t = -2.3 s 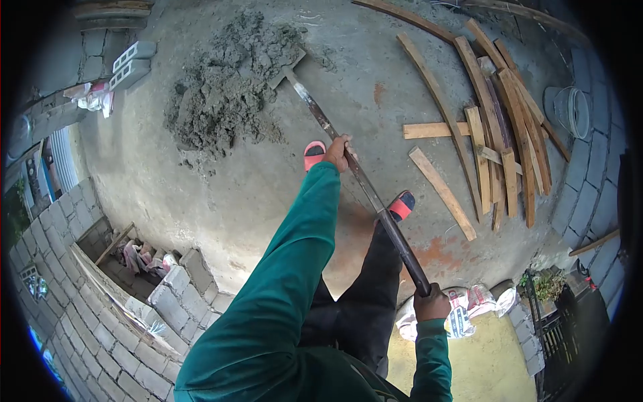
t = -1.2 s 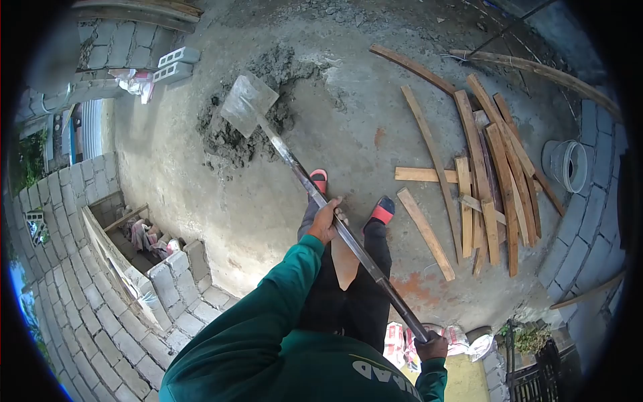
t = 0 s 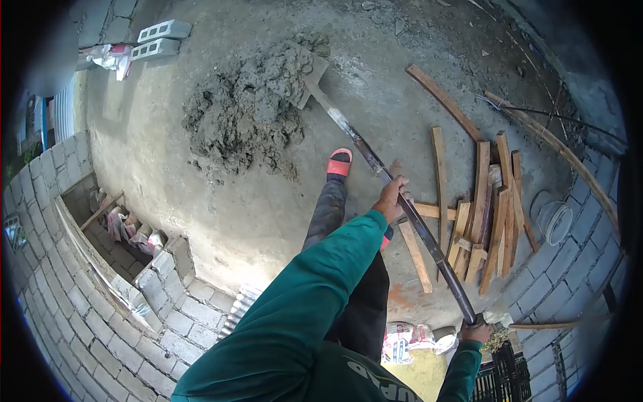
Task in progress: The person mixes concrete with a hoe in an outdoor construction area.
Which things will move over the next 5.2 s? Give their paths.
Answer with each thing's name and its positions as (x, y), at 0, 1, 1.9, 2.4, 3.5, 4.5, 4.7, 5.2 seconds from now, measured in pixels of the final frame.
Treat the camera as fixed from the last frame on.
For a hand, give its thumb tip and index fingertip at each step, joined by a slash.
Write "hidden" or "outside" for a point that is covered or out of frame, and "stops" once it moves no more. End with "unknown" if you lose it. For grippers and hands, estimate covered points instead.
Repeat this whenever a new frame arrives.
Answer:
long-handled metal shovel: (374, 163) (431, 203) (307, 68) (272, 226) (298, 224) outside outside (204, 373)
left hand: (406, 178)/(398, 185) (451, 217)/(444, 222) (325, 61)/(321, 76) (309, 234)/(311, 251) (321, 223)/(317, 229) (202, 400)/(209, 401) (224, 364)/(231, 349) (225, 339)/(209, 331)
right hand: (470, 317)/(475, 318) (474, 357)/(479, 359) (523, 198)/(531, 197) (448, 344)/(457, 344) (402, 378)/(411, 380) outside outside outside

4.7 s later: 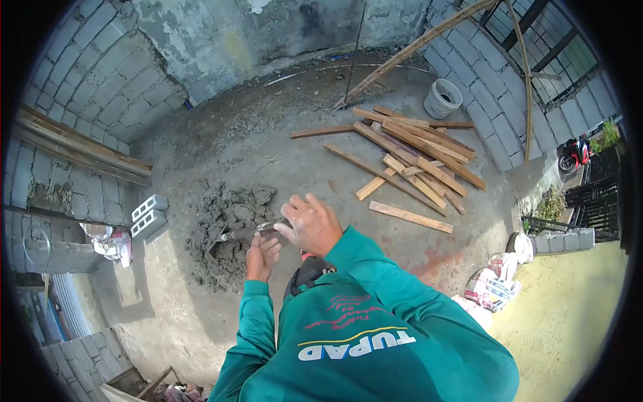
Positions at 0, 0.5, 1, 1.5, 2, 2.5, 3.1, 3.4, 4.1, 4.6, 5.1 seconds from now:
long-handled metal shovel: (259, 231) (243, 217) (262, 175) (271, 124) (247, 107) (252, 109) (302, 109) (251, 123) (190, 155) (135, 110) (153, 166)
left hand: (261, 234)/(266, 236) (261, 236)/(244, 216) (263, 194)/(257, 192) (269, 157)/(267, 154) (272, 114)/(268, 116) (275, 109)/(271, 111) (314, 96)/(314, 96) (262, 116)/(262, 116) (205, 143)/(200, 144) (147, 89)/(143, 93) (164, 140)/(150, 151)
right hand: (290, 219)/(303, 211) (259, 214)/(270, 199) (291, 152)/(291, 149) (303, 83)/(302, 85) (328, 43)/(331, 50) (334, 61)/(338, 58) (363, 51)/(365, 46) (298, 67)/(300, 62) (236, 76)/(231, 72) outside (136, 130)/(138, 127)

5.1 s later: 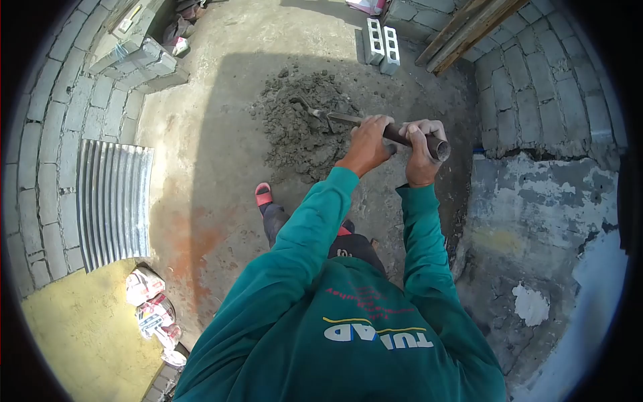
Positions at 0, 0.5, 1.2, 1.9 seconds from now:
long-handled metal shovel: (354, 122) (294, 101) (288, 129) (181, 115)
left hand: (398, 149)/(395, 117) (305, 144)/(316, 127) (294, 143)/(296, 136) (210, 130)/(210, 122)
right hand: (427, 124)/(431, 129) (303, 135)/(306, 146) (276, 138)/(274, 148) (125, 123)/(124, 132)

